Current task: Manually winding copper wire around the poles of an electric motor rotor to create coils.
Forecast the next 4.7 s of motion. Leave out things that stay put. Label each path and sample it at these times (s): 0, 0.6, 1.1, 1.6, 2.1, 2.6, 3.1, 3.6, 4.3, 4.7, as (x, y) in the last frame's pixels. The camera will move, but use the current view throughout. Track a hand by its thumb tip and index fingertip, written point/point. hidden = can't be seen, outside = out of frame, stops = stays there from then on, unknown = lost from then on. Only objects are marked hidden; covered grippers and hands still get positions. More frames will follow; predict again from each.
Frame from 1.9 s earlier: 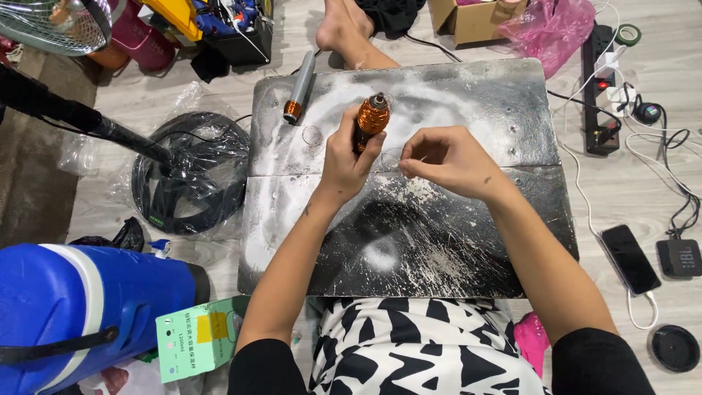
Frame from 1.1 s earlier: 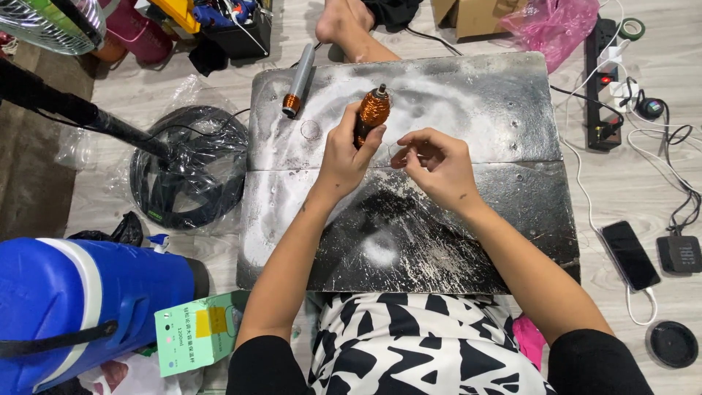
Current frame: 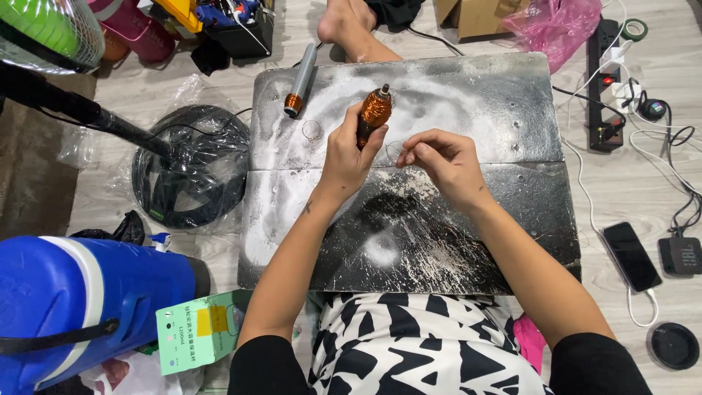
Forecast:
copper-wound motor rotor: (374, 111) (391, 124) (383, 117) (377, 116) (373, 112) (379, 115) (377, 113) (383, 116) (388, 122) (392, 124)
thin copper wire strand: (395, 148) (400, 158) (397, 152) (397, 148) (395, 147) (400, 143) (407, 140) (406, 141) (398, 144) (397, 151)
left hand: (385, 123)/(378, 104) (403, 136)/(395, 113) (393, 129)/(387, 108) (388, 127)/(384, 108) (385, 125)/(381, 108) (390, 127)/(387, 114) (388, 126)/(385, 113) (392, 131)/(389, 117) (396, 135)/(393, 118) (400, 140)/(400, 119)
right hand: (416, 145)/(404, 144) (399, 154)/(398, 154) (402, 150)/(401, 147) (409, 150)/(406, 145) (409, 147)/(405, 145) (414, 147)/(410, 150) (420, 133)/(416, 133) (415, 139)/(414, 143) (410, 152)/(401, 142) (410, 152)/(401, 141)

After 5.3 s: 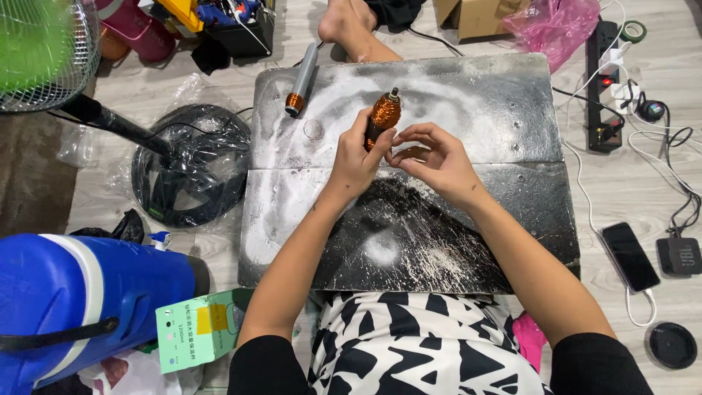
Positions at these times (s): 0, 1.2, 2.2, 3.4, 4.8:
copper-wound motor rotor: (384, 115) (374, 114) (376, 114) (337, 93) (331, 92)
thin copper wire strand: (395, 149) (398, 148) (389, 169) (377, 146) (355, 127)
left hand: (394, 128)/(393, 113) (384, 126)/(383, 107) (386, 125)/(382, 105) (346, 102)/(344, 93) (347, 102)/(329, 79)
right hand: (402, 163)/(402, 133) (415, 141)/(416, 136) (396, 183)/(388, 165) (416, 173)/(395, 151) (607, 201)/(578, 152)

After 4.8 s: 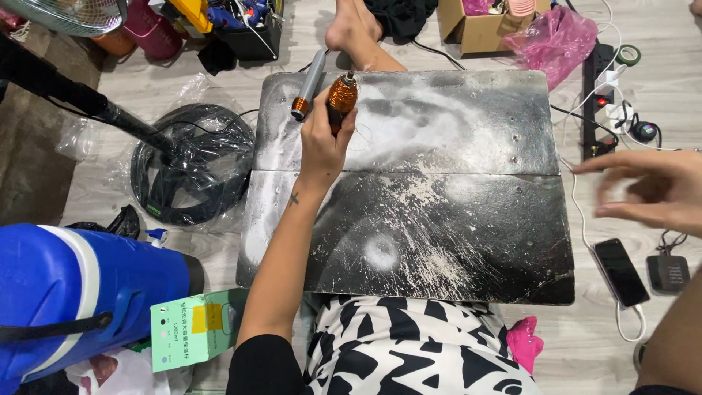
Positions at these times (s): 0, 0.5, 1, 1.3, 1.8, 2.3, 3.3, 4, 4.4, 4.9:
copper-wound motor rotor: (341, 99) (360, 109) (370, 110) (370, 115) (366, 105) (361, 104) (373, 108) (366, 107) (355, 103) (357, 103)
thin copper wire strand: (363, 134) (379, 141) (393, 158) (392, 162) (396, 167) (392, 146) (395, 144) (397, 143) (391, 138) (393, 144)
left hand: (357, 109)/(340, 86) (376, 125)/(359, 94) (384, 123)/(375, 102) (380, 126)/(376, 106) (376, 112)/(384, 125) (365, 113)/(377, 110) (375, 119)/(384, 121) (369, 116)/(379, 117) (361, 107)/(370, 120) (365, 109)/(369, 127)
right hand: (605, 217)/(578, 168) (539, 198)/(536, 177) (403, 171)/(404, 164) (401, 162)/(403, 159) (405, 172)/(411, 173) (416, 144)/(408, 143) (409, 149)/(400, 136) (396, 160)/(411, 116) (398, 158)/(405, 126) (407, 159)/(405, 149)

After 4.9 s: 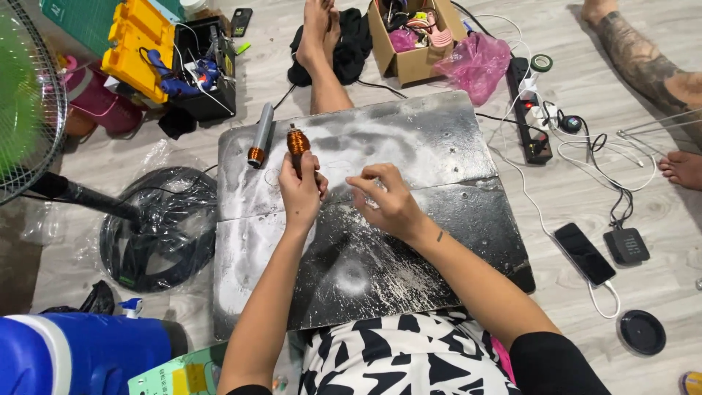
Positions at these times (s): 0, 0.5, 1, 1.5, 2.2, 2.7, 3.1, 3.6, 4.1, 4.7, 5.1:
copper-wound motor rotor: (297, 145) (313, 149) (318, 149) (311, 149) (315, 151) (315, 150) (316, 150) (307, 147) (300, 146) (307, 147) (306, 147)
thin copper wire strand: (338, 176) (335, 180) (338, 186) (349, 180) (346, 188) (348, 191) (349, 179) (345, 180) stops
left hand: (305, 149)/(312, 164) (320, 153)/(326, 167) (324, 156)/(329, 165) (317, 158)/(325, 160) (323, 161)/(327, 156) (323, 161)/(329, 156) (323, 159)/(330, 158) (313, 156)/(321, 159) (305, 153)/(314, 158) (314, 154)/(322, 159) (311, 154)/(318, 159)
right hand: (354, 186)/(349, 178) (349, 194)/(335, 181) (348, 189)/(341, 185) (353, 180)/(358, 182) (364, 178)/(365, 185) (355, 194)/(358, 189) (360, 174)/(350, 158) (357, 182)/(353, 167) (356, 189)/(352, 175) (352, 187)/(348, 171) (357, 182)/(347, 169)

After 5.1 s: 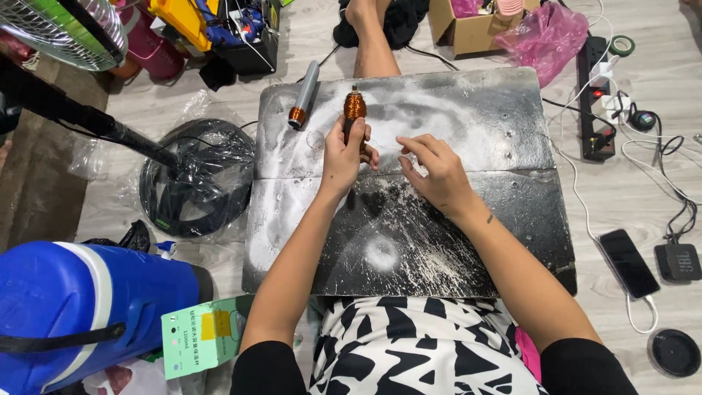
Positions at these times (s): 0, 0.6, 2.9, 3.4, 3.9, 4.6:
copper-wound motor rotor: (354, 110) (351, 110) (351, 111) (350, 105) (356, 114) (368, 119)
thin copper wire strand: (389, 151) (381, 152) hidden hidden (374, 152) (383, 159)
left hand: (359, 118)/(365, 124) (357, 116)/(364, 126) (356, 117)/(362, 126) (360, 118)/(362, 121) (364, 121)/(366, 129) (372, 132)/(378, 133)
right hand: (402, 154)/(395, 138) (407, 152)/(385, 154) unknown

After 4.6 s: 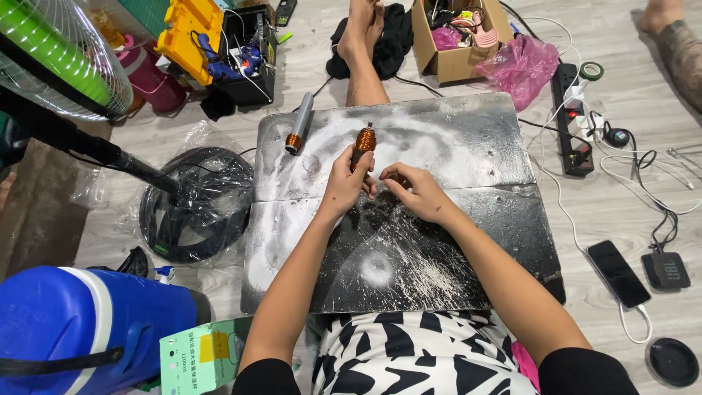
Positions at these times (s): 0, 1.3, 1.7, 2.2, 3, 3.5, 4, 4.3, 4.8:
copper-wound motor rotor: (364, 143) (358, 139) (358, 139) (358, 137) (353, 137) (349, 135) (354, 137) (354, 138) (349, 136)
left hand: (368, 154)/(374, 155) (363, 149)/(368, 154) (363, 149)/(367, 153) (363, 146)/(367, 153) (359, 147)/(361, 152) (357, 145)/(359, 142) (361, 147)/(360, 140) (363, 147)/(362, 141) (357, 144)/(357, 139)
right hand: (389, 181)/(384, 179) (393, 176)/(387, 159) (394, 174)/(386, 157) (395, 168)/(394, 147) (391, 189)/(384, 186) (389, 181)/(383, 177) (391, 179)/(388, 164) (394, 175)/(391, 162) (403, 172)/(397, 167)

